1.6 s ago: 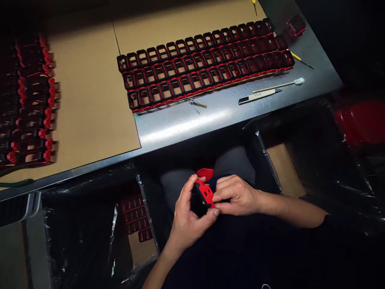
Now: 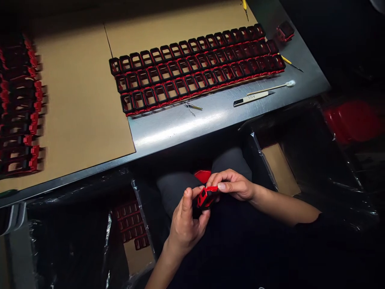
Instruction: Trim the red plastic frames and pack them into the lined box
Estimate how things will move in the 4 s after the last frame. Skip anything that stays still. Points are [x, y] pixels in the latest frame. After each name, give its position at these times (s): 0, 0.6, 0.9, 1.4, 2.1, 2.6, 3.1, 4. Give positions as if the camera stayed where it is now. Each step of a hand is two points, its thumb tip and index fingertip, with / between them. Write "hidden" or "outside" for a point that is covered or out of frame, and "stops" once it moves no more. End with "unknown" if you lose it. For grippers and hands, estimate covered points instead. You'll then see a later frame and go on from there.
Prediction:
red and black plastic frame: [207, 197] [212, 197] [208, 196] [189, 199] [196, 202] [204, 205] stops
metal nail clipper: [192, 107] [192, 107] [192, 107] [192, 107] [214, 199] [214, 203] [214, 204] [216, 208]
left hand: [205, 204]/[189, 190] [220, 213]/[190, 182] [214, 207]/[193, 176] [202, 208]/[179, 182] [207, 216]/[189, 185] [213, 215]/[195, 186] stops
right hand: [219, 187]/[213, 192] [213, 183]/[211, 186] [208, 180]/[207, 186] [192, 121]/[196, 110] [220, 214]/[219, 210] [219, 217]/[220, 214] [221, 216]/[223, 213] [222, 215]/[218, 216]

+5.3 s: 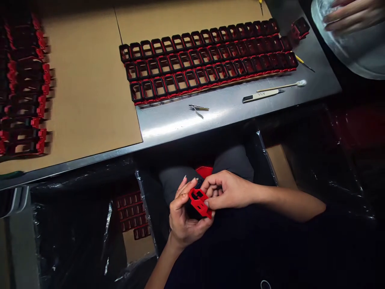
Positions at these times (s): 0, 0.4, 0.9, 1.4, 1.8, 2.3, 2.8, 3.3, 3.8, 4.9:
red and black plastic frame: [200, 202] [206, 197] [209, 189] [210, 184] [215, 177] [221, 178] [211, 176] [212, 177] [220, 174] [226, 172]
left hand: [212, 208]/[192, 195] [213, 202]/[201, 178] [213, 197]/[180, 177] [214, 193]/[189, 171] [220, 184]/[198, 162] [223, 187]/[199, 162] [223, 192]/[184, 167] [222, 184]/[193, 162] [230, 184]/[207, 158] [238, 176]/[221, 157]
right hand: [206, 205]/[201, 200] [210, 181]/[205, 187] [215, 191]/[203, 186] [212, 196]/[202, 186] [217, 183]/[205, 172] [216, 147]/[209, 171] [221, 198]/[200, 163] [218, 187]/[206, 171] [227, 181]/[213, 170] [224, 172]/[208, 174]

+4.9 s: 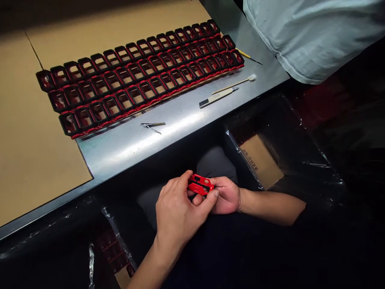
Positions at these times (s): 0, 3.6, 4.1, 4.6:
pair of red and black plastic frames: [235, 59] [235, 59] [235, 59] [228, 99]

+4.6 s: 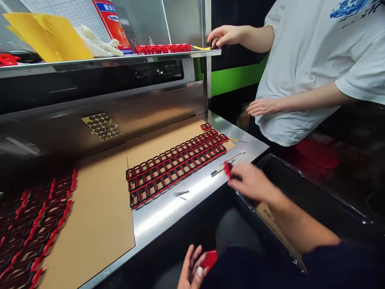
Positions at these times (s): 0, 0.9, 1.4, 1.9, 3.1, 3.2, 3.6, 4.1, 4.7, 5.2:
pair of red and black plastic frames: [228, 169] [194, 270] [199, 273] [203, 276] [202, 284] [202, 283] [198, 285] [202, 284] outside [206, 288]
left hand: [197, 263]/[195, 245] [201, 288]/[202, 284] outside/[208, 280] outside/[211, 282] outside/[211, 273] outside/[211, 273] outside/[189, 266] outside/[190, 262] outside/[183, 267] outside/[183, 261]
right hand: [229, 181]/[227, 179] [191, 242]/[188, 246] [202, 253]/[201, 272] [203, 258]/[204, 273] [213, 278]/[211, 283] [214, 279]/[211, 283] [211, 268]/[206, 268] [208, 266]/[203, 270] [212, 285]/[206, 274] [211, 276]/[208, 282]

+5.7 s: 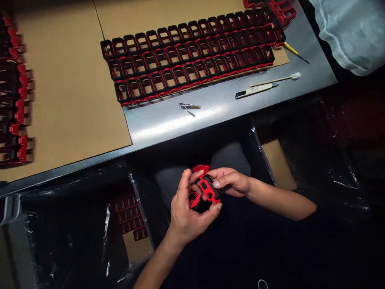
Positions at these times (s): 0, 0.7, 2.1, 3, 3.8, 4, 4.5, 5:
metal nail clipper: [189, 108] [189, 108] [228, 199] [226, 201] [205, 96] stops
pair of red and black plastic frames: [203, 193] [199, 187] [210, 198] [209, 200] [189, 210] [191, 206] [197, 207] [216, 207]
left hand: [216, 201]/[188, 168] [201, 193]/[195, 170] [210, 203]/[207, 175] [212, 203]/[205, 179] [207, 215]/[178, 201] [207, 213]/[180, 197] [206, 208]/[187, 201] [209, 213]/[217, 188]
right hand: [213, 187]/[204, 188] [202, 191]/[205, 190] [229, 209]/[228, 206] [230, 210]/[225, 208] [204, 105]/[206, 97] [205, 162]/[203, 161] [210, 211]/[203, 207] [218, 221]/[217, 213]

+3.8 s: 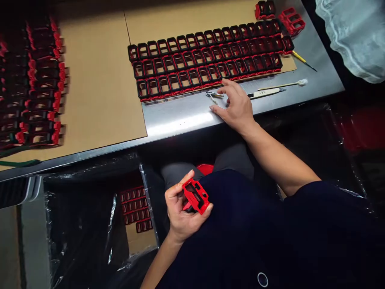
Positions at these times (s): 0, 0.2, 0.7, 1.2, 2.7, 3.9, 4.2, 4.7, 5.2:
pair of red and black plastic frames: [196, 197] [197, 194] [202, 196] [220, 198] [217, 196] [204, 200] [205, 201] stops
left hand: [211, 204]/[186, 187] [211, 202]/[188, 185] [210, 200]/[194, 187] [213, 204]/[222, 178] [212, 202]/[218, 174] [210, 201]/[200, 191] [209, 202]/[201, 191] [210, 203]/[204, 193] [211, 204]/[206, 193]
right hand: [214, 104]/[216, 97] [212, 155]/[211, 154] [214, 201]/[208, 197] [222, 209]/[220, 205] [218, 208]/[217, 203] [210, 196]/[204, 197] [210, 198]/[203, 200] [212, 198]/[205, 202] [215, 198]/[207, 204]

